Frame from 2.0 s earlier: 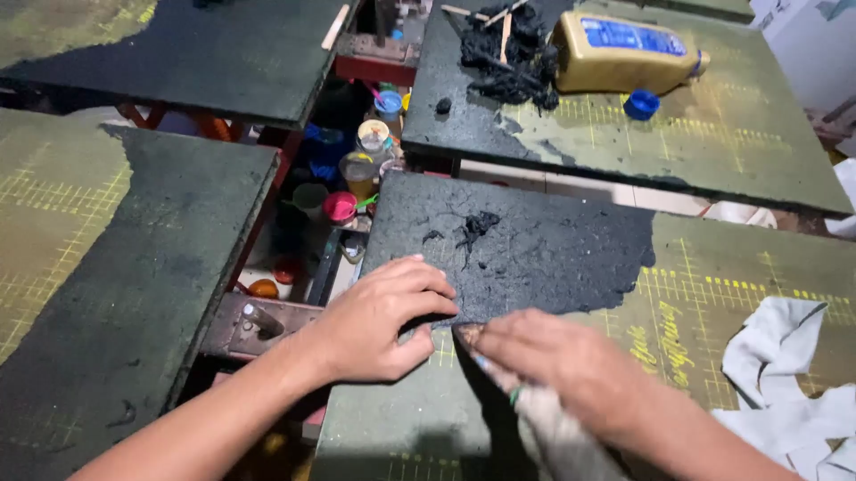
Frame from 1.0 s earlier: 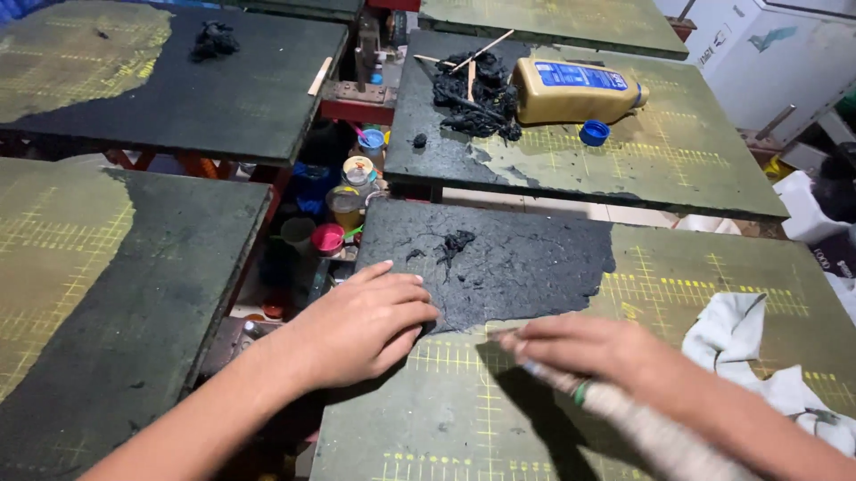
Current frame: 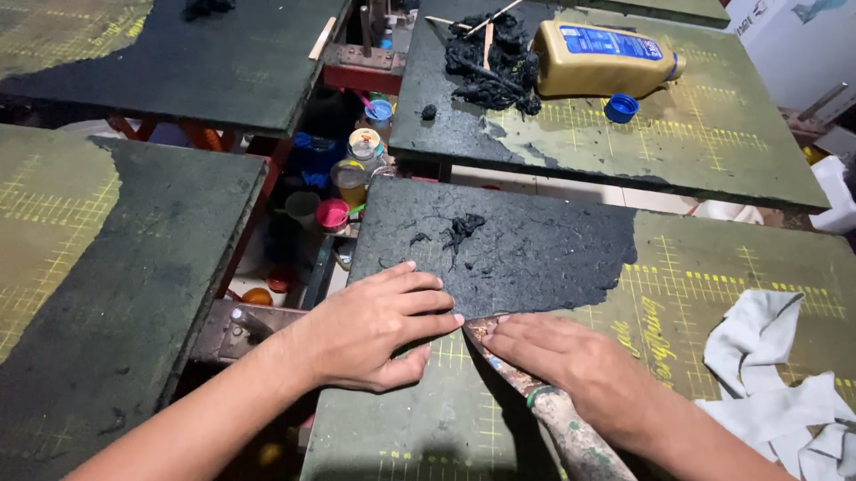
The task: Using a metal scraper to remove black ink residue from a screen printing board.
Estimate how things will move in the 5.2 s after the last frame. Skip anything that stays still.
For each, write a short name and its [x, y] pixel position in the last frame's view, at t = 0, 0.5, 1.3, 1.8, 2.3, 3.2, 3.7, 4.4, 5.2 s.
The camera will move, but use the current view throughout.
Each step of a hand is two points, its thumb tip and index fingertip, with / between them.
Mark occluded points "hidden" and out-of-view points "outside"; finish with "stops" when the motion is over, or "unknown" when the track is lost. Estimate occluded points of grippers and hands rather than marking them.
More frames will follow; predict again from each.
metal scraper with paint-stained handle: [540, 398] [561, 407] [540, 402] [539, 402] [525, 409] [524, 408] [523, 404] [447, 434] [492, 395]
left hand: [426, 356]/[458, 324] [430, 364]/[469, 318] [434, 362]/[459, 313] [432, 366]/[459, 315] [432, 365]/[459, 316] [434, 366]/[447, 321] [431, 366]/[451, 324] [404, 330]/[418, 300] [363, 340]/[417, 316]
right hand: [532, 365]/[488, 342] [542, 374]/[498, 356] [535, 366]/[490, 344] [532, 374]/[490, 347] [513, 376]/[471, 353] [511, 377]/[474, 354] [508, 371]/[471, 351] [457, 460]/[439, 417] [461, 366]/[422, 358]

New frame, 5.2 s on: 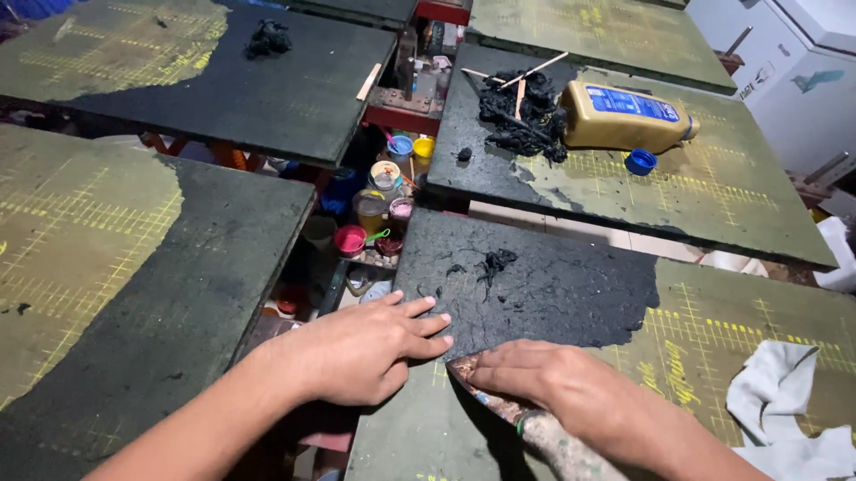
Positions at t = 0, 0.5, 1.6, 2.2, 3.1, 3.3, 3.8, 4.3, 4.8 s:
metal scraper with paint-stained handle: [530, 422] [514, 417] [498, 429] [555, 419] [505, 433] [523, 420] [522, 435] [523, 452] [497, 430]
left hand: [402, 361]/[451, 342] [401, 376]/[449, 352] [402, 377]/[447, 336] [405, 361]/[451, 317] [412, 371]/[446, 342] [410, 371]/[447, 339] [418, 376]/[447, 344] [411, 365]/[446, 337] [409, 374]/[445, 339]
right hand: [501, 392]/[460, 382] [483, 397]/[457, 372] [473, 405]/[445, 373] [525, 392]/[496, 376] [477, 401]/[457, 367] [484, 399]/[465, 370] [500, 395]/[468, 370] [481, 427]/[462, 398] [478, 404]/[452, 370]

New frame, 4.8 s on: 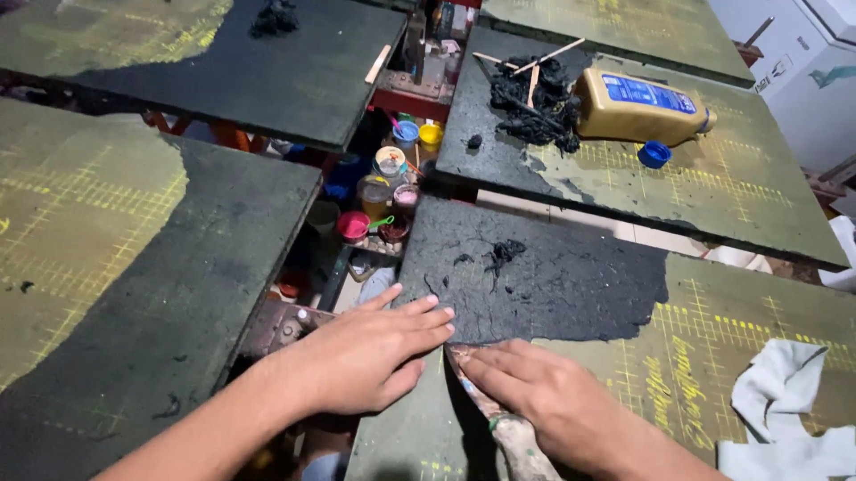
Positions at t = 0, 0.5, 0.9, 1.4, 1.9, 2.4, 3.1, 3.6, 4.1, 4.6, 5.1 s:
metal scraper with paint-stained handle: [504, 424] [509, 421] [516, 421] [508, 418] [489, 431] [490, 420] [656, 400] [601, 437] [577, 425] stops
left hand: [417, 365]/[452, 330] [415, 367]/[455, 330] [414, 357]/[451, 327] [418, 350]/[444, 319] [380, 346]/[443, 317] [403, 350]/[444, 319] [429, 351]/[449, 322] [475, 367]/[496, 352] [471, 367]/[493, 353] [474, 374]/[494, 354] [477, 372]/[495, 346]
right hand: [486, 397]/[460, 362] [486, 404]/[463, 359] [490, 402]/[468, 364] [497, 388]/[465, 357] [480, 395]/[441, 369] [468, 393]/[442, 359] [617, 359]/[564, 327] [576, 406]/[534, 379] [553, 384]/[524, 363] stops

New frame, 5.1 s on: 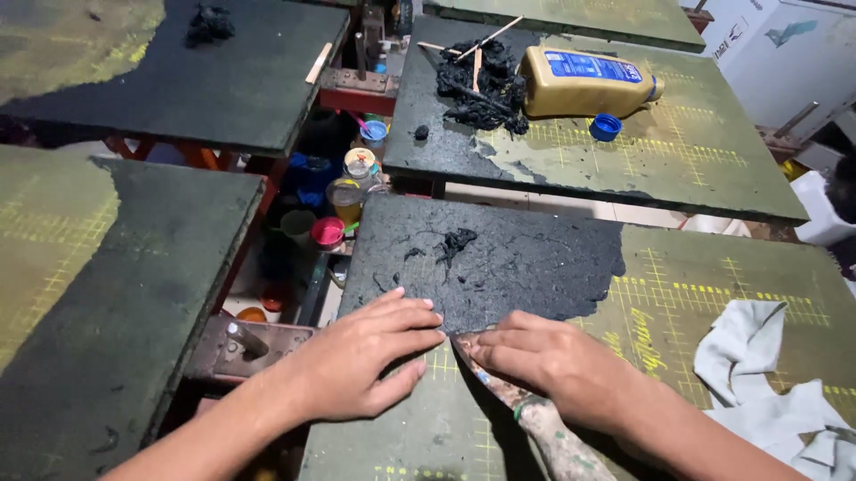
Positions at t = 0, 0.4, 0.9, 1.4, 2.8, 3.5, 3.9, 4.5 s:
metal scraper with paint-stained handle: [531, 410] [547, 399] [489, 422] [483, 404] [498, 408] [487, 409] [633, 329] [536, 412]
left hand: [425, 367]/[446, 337] [419, 376]/[442, 338] [389, 346]/[429, 323] [387, 348]/[427, 320] [395, 363]/[435, 327] [395, 353]/[439, 297] [418, 370]/[449, 313] [429, 385]/[449, 335]
right hand: [500, 367]/[475, 355] [516, 363]/[495, 349] [474, 383]/[446, 357] [467, 365]/[440, 346] [466, 386]/[446, 347] [461, 377]/[439, 348] [553, 323]/[535, 324] [511, 375]/[476, 353]

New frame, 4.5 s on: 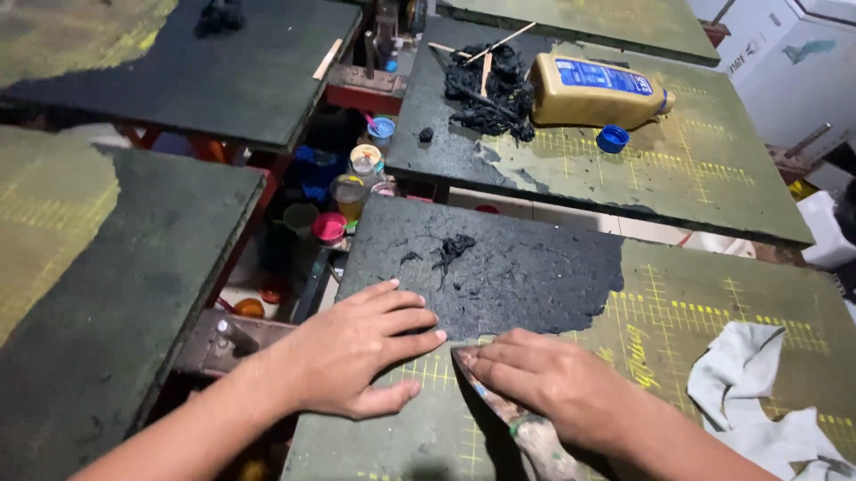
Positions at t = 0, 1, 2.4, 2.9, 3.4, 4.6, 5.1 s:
metal scraper with paint-stained handle: [524, 425] [522, 417] [557, 409] [486, 451] stops
left hand: [419, 391]/[442, 341] [419, 402]/[439, 337] [295, 245]/[349, 199] [291, 250]/[368, 218] [308, 270]/[396, 241] [431, 366]/[461, 326] [353, 327]/[346, 327]
right hand: [502, 386]/[468, 361] [498, 382]/[459, 361] [537, 411]/[499, 370] [484, 422]/[466, 397] [455, 392]/[450, 366] [533, 341]/[521, 338] [508, 298]/[506, 294]

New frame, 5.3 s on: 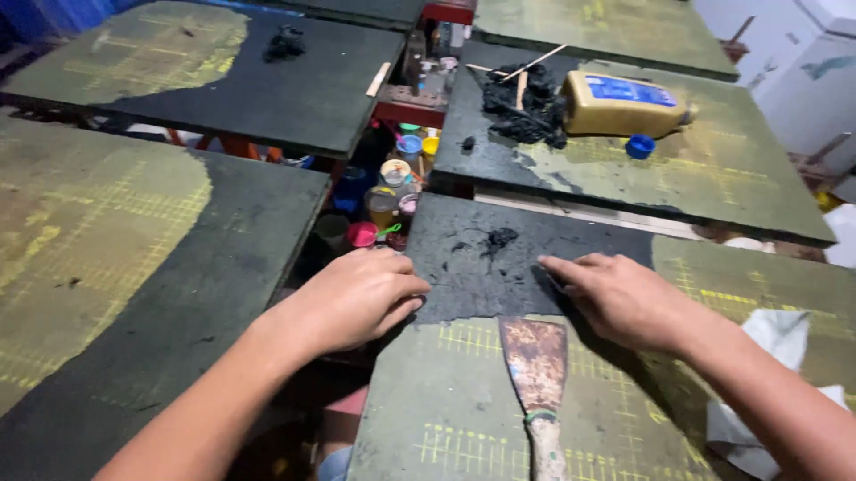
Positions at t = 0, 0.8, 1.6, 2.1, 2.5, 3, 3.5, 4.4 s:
metal scraper with paint-stained handle: [542, 410] [538, 409] [495, 385] [457, 407] [460, 394] [499, 380] [508, 382] [504, 367]
left hand: [418, 304]/[410, 304] [395, 295]/[386, 300] [405, 291]/[412, 282] [399, 301]/[420, 299] [398, 317]/[428, 308] [419, 332]/[428, 292] [416, 335]/[437, 301] [415, 340]/[438, 302]
right hand: [576, 294]/[545, 264] [567, 433]/[534, 398] [489, 426]/[471, 358] [442, 449]/[434, 382] [485, 400]/[445, 382] [496, 369]/[464, 346] [498, 366]/[463, 341] [488, 349]/[454, 334]

